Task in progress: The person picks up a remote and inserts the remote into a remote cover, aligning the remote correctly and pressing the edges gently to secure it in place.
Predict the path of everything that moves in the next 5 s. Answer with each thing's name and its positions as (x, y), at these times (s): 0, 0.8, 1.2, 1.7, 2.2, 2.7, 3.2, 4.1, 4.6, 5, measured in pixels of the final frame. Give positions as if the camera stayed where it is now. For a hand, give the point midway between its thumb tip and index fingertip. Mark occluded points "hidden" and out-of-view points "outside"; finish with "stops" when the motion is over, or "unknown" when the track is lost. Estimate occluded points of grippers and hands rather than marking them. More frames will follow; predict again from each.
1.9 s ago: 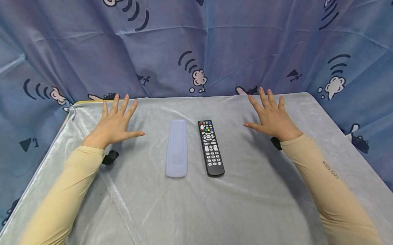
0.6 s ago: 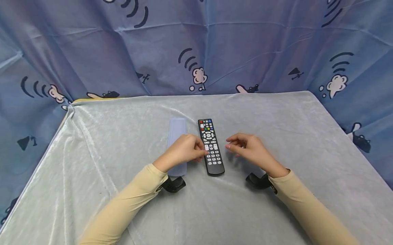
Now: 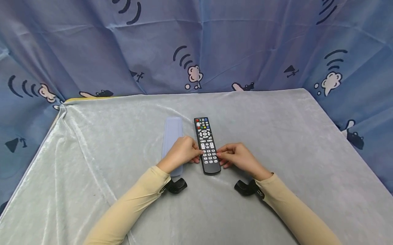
black remote control: (207, 145) (211, 141) (213, 138) (215, 136) (217, 135) (216, 136) (215, 136) (216, 136) (215, 138) (214, 139)
left hand: (209, 155) (212, 150) (213, 148) (218, 150) (221, 149) (222, 148) (221, 148) (221, 148) (217, 147) (216, 150)
right hand: (223, 155) (226, 152) (228, 149) (227, 148) (225, 149) (223, 150) (223, 150) (225, 148) stops

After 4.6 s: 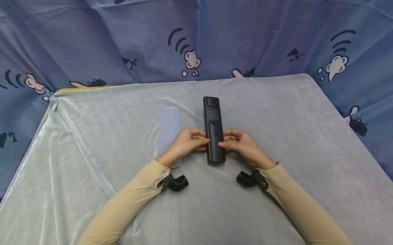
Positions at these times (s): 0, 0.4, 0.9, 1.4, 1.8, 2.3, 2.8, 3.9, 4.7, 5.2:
left hand: (216, 139) (215, 142) (214, 141) (213, 142) (213, 142) (213, 140) (187, 138) (175, 143) (176, 146) (179, 146)
right hand: (225, 140) (226, 140) (226, 140) (227, 140) (228, 139) (226, 137) (206, 137) (191, 140) (190, 146) (191, 144)

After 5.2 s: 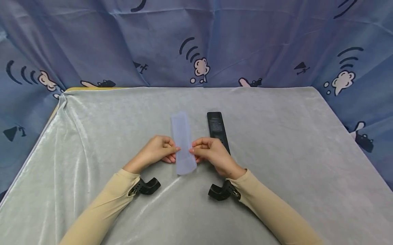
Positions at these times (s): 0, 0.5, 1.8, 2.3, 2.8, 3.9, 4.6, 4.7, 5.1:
left hand: (185, 150) (187, 152) (185, 144) (188, 144) (189, 144) (189, 133) stops
right hand: (197, 149) (195, 150) (200, 147) (202, 146) (200, 147) (234, 147) (230, 148) (230, 148) (228, 150)

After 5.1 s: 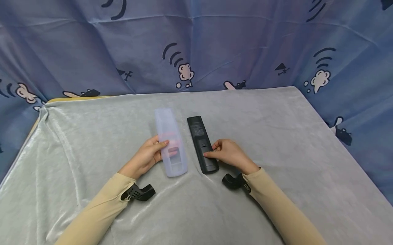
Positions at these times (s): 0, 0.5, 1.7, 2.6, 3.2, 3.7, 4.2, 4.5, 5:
black remote control: (203, 144) (205, 142) (207, 139) (198, 143) (194, 151) (193, 154) (195, 158) (194, 158) (191, 154)
translucent silicone remote cover: (171, 142) (170, 142) (163, 135) (157, 131) (153, 128) (151, 125) (153, 124) (153, 123) (149, 122)
left hand: (177, 138) (176, 138) (169, 132) (166, 129) (163, 127) (161, 126) (165, 127) (166, 126) (161, 124)
right hand: (215, 152) (219, 149) (221, 146) (214, 151) (210, 158) (209, 160) (209, 163) (209, 163) (206, 158)

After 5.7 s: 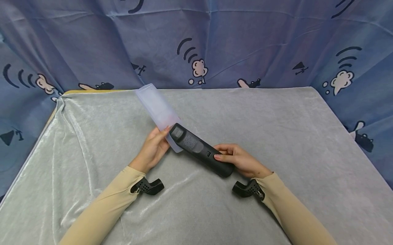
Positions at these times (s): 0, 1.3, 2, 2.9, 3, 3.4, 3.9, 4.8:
black remote control: (201, 150) (198, 150) (195, 149) (194, 148) (194, 148) (194, 148) (189, 151) (190, 150)
right hand: (216, 156) (212, 156) (209, 155) (207, 157) stops

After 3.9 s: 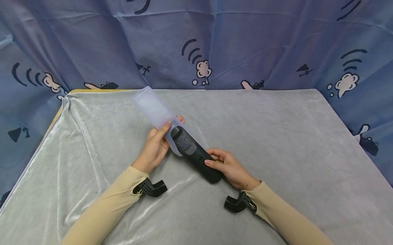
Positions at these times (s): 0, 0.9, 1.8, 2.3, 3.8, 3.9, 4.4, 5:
translucent silicone remote cover: (163, 121) (164, 122) (165, 122) (167, 123) (170, 125) stops
left hand: (180, 119) (185, 122) (186, 122) (186, 123) (190, 126) stops

